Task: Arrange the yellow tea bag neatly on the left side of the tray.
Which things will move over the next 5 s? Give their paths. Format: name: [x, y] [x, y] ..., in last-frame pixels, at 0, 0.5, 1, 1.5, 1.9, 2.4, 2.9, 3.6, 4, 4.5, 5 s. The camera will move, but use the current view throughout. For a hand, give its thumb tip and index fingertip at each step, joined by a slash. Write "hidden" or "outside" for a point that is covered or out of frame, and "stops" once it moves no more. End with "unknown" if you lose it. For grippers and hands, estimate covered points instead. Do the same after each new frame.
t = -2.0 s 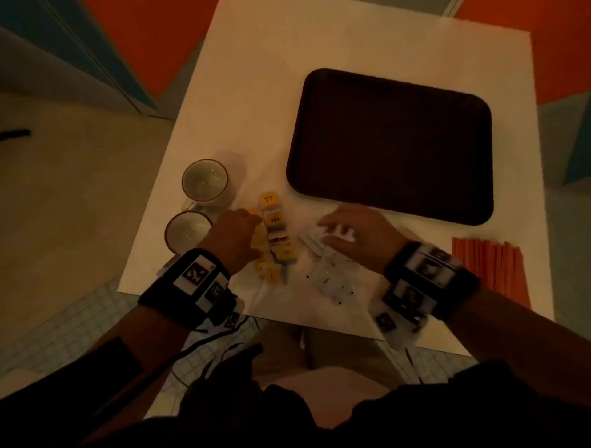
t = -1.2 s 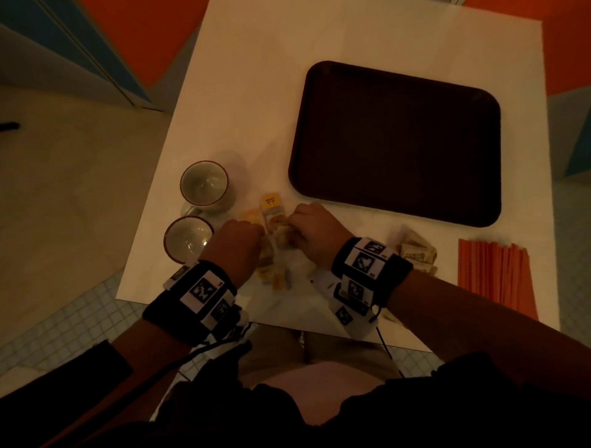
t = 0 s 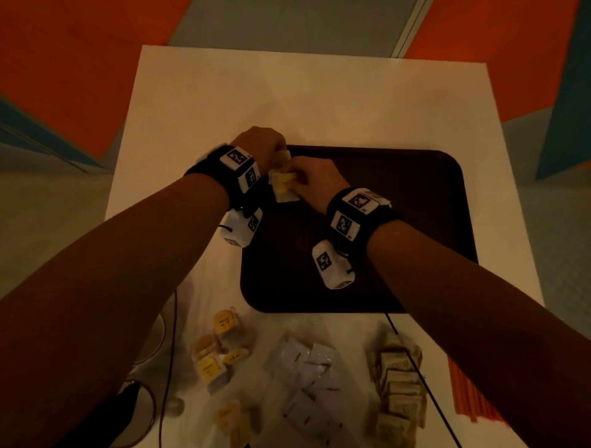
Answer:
yellow tea bag bunch: [282, 157] [279, 151] [278, 154] [278, 154] [278, 152] [265, 154] [264, 154] [265, 153] [265, 153] [265, 153] [259, 159]
yellow tea bag bunch: [284, 186] [274, 181] [271, 187] [268, 189] [267, 186] [267, 186] [268, 186] [265, 187] [263, 182] [262, 185] [263, 192]
left hand: [286, 156]/[282, 157] [266, 148]/[269, 136] [261, 187]/[262, 173] [261, 188]/[263, 172] [261, 192]/[261, 158] [260, 181]/[257, 160] [262, 174]/[256, 154] [249, 178]/[248, 163] [259, 195]/[252, 185] [257, 176]/[249, 163] [255, 172]/[251, 155]
right hand: [292, 182]/[284, 172] [282, 176]/[274, 166] [281, 189]/[284, 186] [279, 181]/[274, 174] [281, 176]/[286, 169] [287, 175]/[277, 157] [290, 184]/[275, 170] [299, 192]/[283, 193] [288, 200]/[271, 191] [281, 187]/[274, 166] [278, 177]/[272, 160]

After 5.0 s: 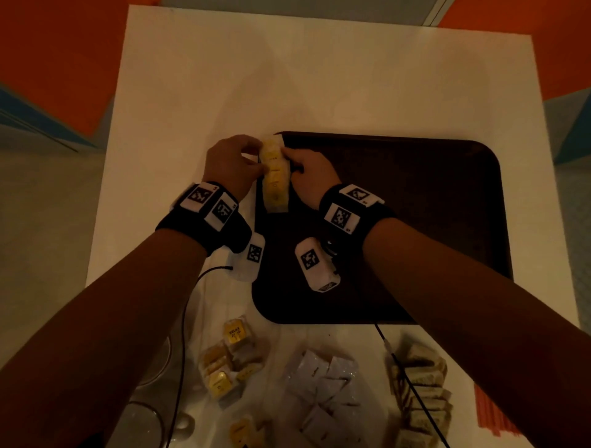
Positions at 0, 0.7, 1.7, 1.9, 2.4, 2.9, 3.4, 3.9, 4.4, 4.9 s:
yellow tea bag: [246, 433] [246, 433] [246, 433] [246, 433] [246, 433] [246, 433] [246, 433] [251, 434] [256, 434] [277, 423]
yellow tea bag: [248, 371] [248, 371] [248, 371] [248, 371] [248, 371] [248, 371] [248, 371] [254, 359] [272, 363] [281, 369]
left hand: [267, 165]/[262, 145] [267, 149]/[268, 142] [261, 183]/[259, 169] [271, 192]/[262, 173] [269, 188]/[260, 169] [257, 176]/[255, 162] [238, 373]/[244, 357] [263, 443]/[239, 389] [257, 434]/[257, 416] [267, 416]/[265, 395]
right hand: [293, 171]/[285, 150] [304, 183]/[287, 170] [307, 208]/[280, 200] [304, 207]/[279, 201] [307, 186]/[294, 164] [316, 186]/[307, 159] [258, 345]/[246, 327] [251, 362]/[246, 347] [270, 364]/[271, 351] [278, 368]/[276, 355]

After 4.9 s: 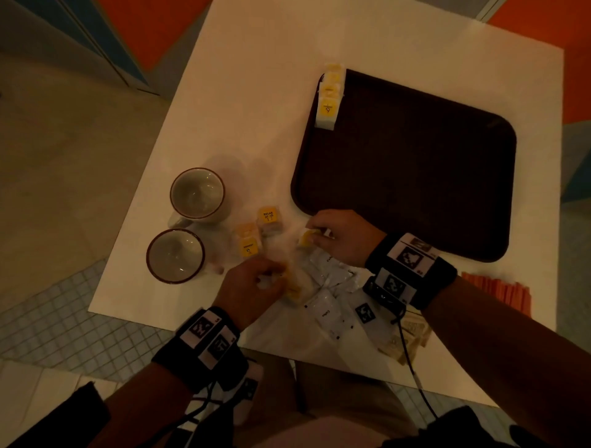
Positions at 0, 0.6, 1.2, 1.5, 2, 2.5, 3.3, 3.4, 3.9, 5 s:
yellow tea bag: [293, 285] [264, 308] [260, 312] [268, 291] [326, 133] [336, 115] [333, 119] [330, 117] [330, 116] [325, 120]
yellow tea bag: [307, 238] [262, 251] [251, 252] [289, 228] [353, 148] [326, 135] [321, 142] [320, 140] [323, 143] [319, 155]
yellow tea bag: [249, 247] [249, 247] [254, 262] [284, 248] [353, 161] [325, 147] hidden hidden hidden [321, 139]
left hand: [285, 278]/[285, 265] [262, 303]/[265, 294] [258, 305]/[263, 305] [268, 287]/[269, 283] [325, 125]/[320, 125] [333, 107]/[331, 110] [315, 139]/[323, 114] [317, 142]/[324, 110] [319, 146]/[325, 98] [315, 122]/[312, 107]
right hand: [306, 234]/[303, 231] [258, 247]/[257, 243] [249, 243]/[242, 241] [287, 231]/[280, 217] [358, 147]/[356, 135] [336, 132]/[330, 122] [344, 151]/[338, 135] [343, 149]/[336, 128] [337, 159]/[331, 144] [329, 141]/[329, 122]

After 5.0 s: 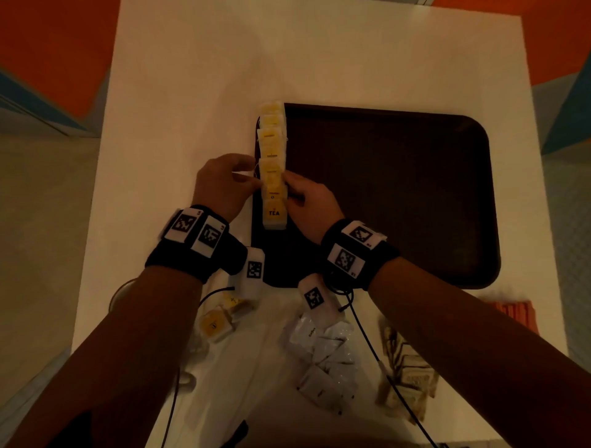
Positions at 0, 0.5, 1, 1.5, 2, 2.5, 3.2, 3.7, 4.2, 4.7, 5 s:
yellow tea bag: [216, 325] [216, 325] [216, 325] [216, 325] [216, 325] hidden hidden [208, 318] [215, 295] [265, 274] [292, 263]
yellow tea bag: [238, 306] [238, 306] [238, 306] [238, 306] [238, 306] [244, 314] [252, 326] [256, 332] [260, 335] [291, 279] [316, 272]
left hand: [260, 179]/[254, 161] [264, 153]/[266, 130] [265, 146]/[262, 116] [260, 131]/[253, 106] [221, 258]/[227, 240] [228, 325]/[229, 305] [237, 346]/[234, 340] [215, 325]/[218, 309] [230, 307]/[224, 265] [270, 277]/[278, 269] [273, 244]/[273, 232]
right hand: [281, 196]/[277, 172] [282, 174]/[283, 142] [282, 164]/[282, 133] [296, 152]/[295, 121] [259, 267]/[247, 256] [232, 304]/[232, 289] [250, 326]/[245, 313] [254, 333]/[249, 324] [258, 333]/[251, 335] [287, 280]/[277, 264] [315, 266]/[304, 257]

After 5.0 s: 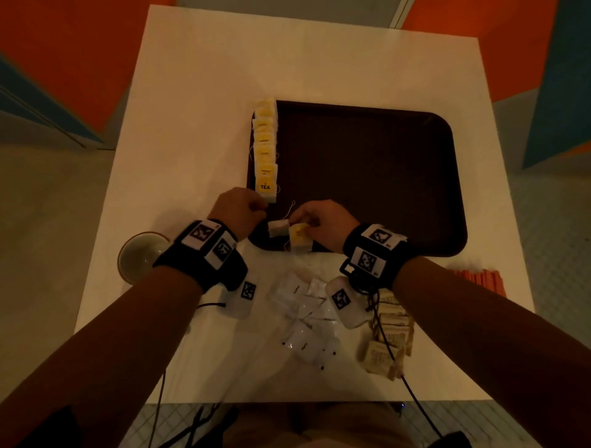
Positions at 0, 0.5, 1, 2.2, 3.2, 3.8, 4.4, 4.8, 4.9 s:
yellow tea bag: [279, 227] [281, 223] [286, 237] [268, 192] [262, 195] stops
yellow tea bag: [300, 236] [321, 214] [319, 217] [270, 221] [262, 213] stops
left hand: [262, 209]/[264, 202] [280, 214]/[276, 208] [283, 224]/[281, 221] [265, 192]/[271, 180] [251, 210]/[245, 199] [253, 192]/[252, 182] [253, 192]/[249, 183] [247, 183]/[244, 174] [243, 164]/[241, 151]
right hand: [300, 230]/[290, 222] [319, 207]/[313, 203] [318, 211]/[312, 206] [271, 218]/[266, 208] [282, 210]/[274, 188] [289, 200]/[280, 182] [287, 204]/[275, 188] [288, 207]/[275, 191] [287, 192]/[284, 163]

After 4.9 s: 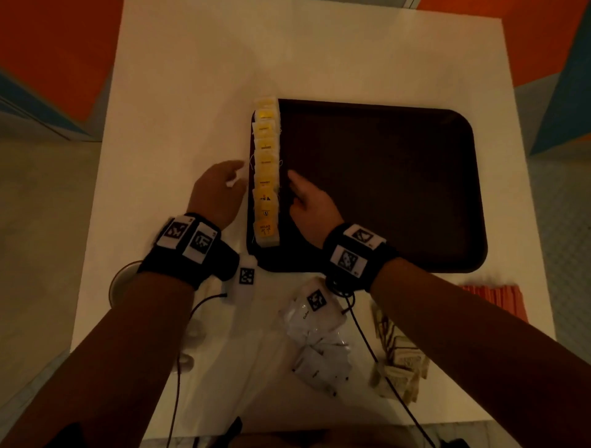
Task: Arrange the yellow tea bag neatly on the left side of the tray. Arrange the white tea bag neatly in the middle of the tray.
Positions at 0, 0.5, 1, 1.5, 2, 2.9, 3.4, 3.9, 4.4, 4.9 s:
white tea bag bunch: [296, 320] [296, 320] [298, 317] [295, 319] [296, 308] [295, 302] [300, 307] [317, 321] [313, 322] [305, 309]
white tea bag bunch: [328, 327] [328, 327] [331, 323] [337, 331] [328, 326] [355, 315] [324, 330] [330, 346] [319, 337] [313, 331]
left hand: [243, 177]/[240, 161] [261, 176]/[264, 150] [295, 327]/[279, 297] [286, 311]/[288, 313] [297, 293]/[308, 290] [299, 275]/[311, 274] [287, 264]/[318, 282] [328, 299]/[352, 300] [320, 282]/[338, 276] [333, 291]/[331, 271]
right hand: [293, 207]/[289, 173] [297, 196]/[289, 167] [328, 341]/[325, 294] [330, 317]/[331, 300] [321, 313]/[319, 302] [352, 279]/[348, 273] [313, 311]/[314, 310] [316, 302]/[313, 296] [304, 336]/[287, 272] [296, 328]/[285, 268]

